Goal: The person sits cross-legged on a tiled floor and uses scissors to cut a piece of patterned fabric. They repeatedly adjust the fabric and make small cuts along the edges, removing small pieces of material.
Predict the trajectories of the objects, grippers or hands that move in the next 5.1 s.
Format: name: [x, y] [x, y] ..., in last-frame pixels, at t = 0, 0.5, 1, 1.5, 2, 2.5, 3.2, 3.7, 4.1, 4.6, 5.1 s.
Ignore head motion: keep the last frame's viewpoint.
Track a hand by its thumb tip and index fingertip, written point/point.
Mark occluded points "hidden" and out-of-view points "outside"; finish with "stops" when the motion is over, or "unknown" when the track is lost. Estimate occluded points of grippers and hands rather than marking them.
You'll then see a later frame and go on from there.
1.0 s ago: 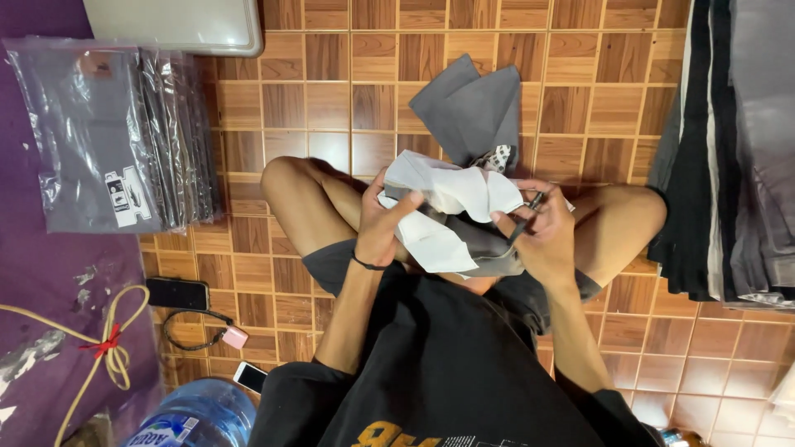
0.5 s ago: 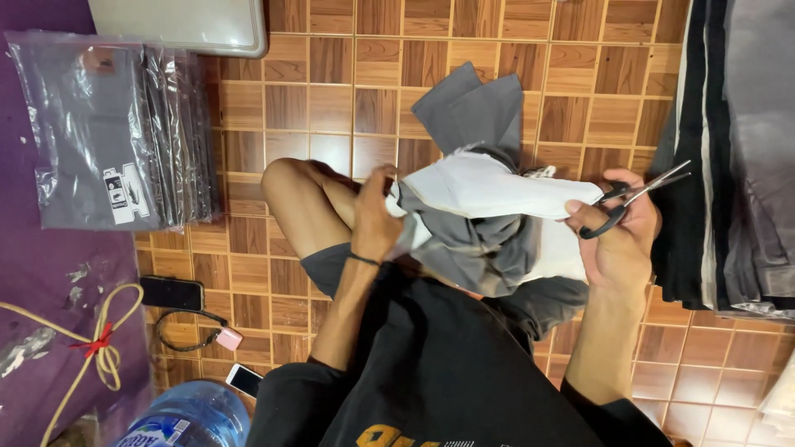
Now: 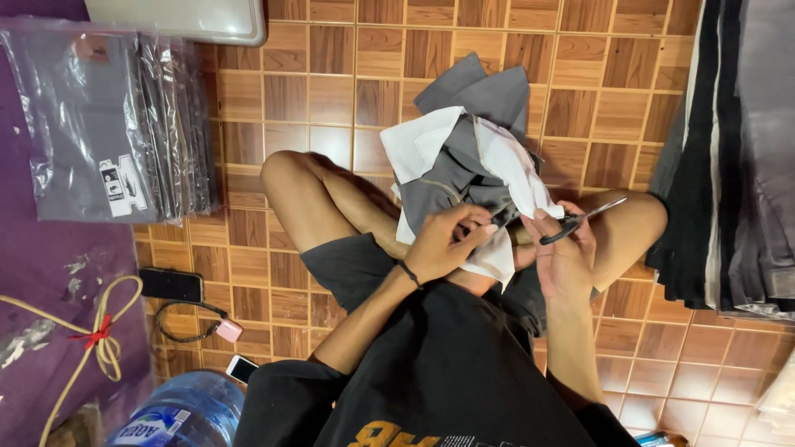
black-handled scissors: [575, 222] [538, 251] [535, 254] [552, 228] [552, 250] [497, 252] [508, 268] [554, 238] [549, 260] [534, 258] [558, 244]
left hand: [490, 223]/[488, 211] [511, 215]/[514, 207] [519, 236]/[521, 223] [507, 237]/[508, 232] [487, 230]/[489, 223] [471, 228]/[480, 233] [343, 250]/[343, 252] [354, 251]/[350, 243] [506, 235]/[507, 228] [500, 236]/[501, 229] [500, 229]/[504, 225]
right hand: [535, 211]/[557, 203] [510, 240]/[528, 236] [513, 241]/[531, 239] [524, 221]/[538, 214] [523, 244]/[523, 243] [475, 260]/[492, 264] [495, 285]/[515, 284] [535, 238]/[532, 253] [528, 268]/[529, 270] [512, 271]/[537, 273] [584, 240]/[535, 234]

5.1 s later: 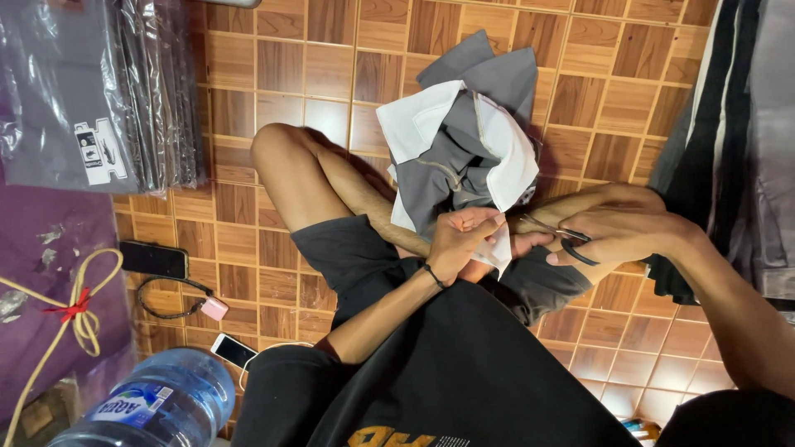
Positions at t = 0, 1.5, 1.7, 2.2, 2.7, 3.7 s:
black-handled scissors: [559, 236] [539, 241] [551, 231] [534, 235] [539, 240] [617, 188]
left hand: [499, 218]/[503, 214] [496, 225]/[502, 222] [503, 220]/[508, 217] [502, 222]/[507, 222] [485, 228]/[490, 230] [500, 180]/[489, 158]
right hand: [586, 233]/[536, 225] [540, 259]/[534, 243] [595, 231]/[556, 217] [537, 249]/[543, 252] [542, 264]/[540, 246] [582, 182]/[601, 166]

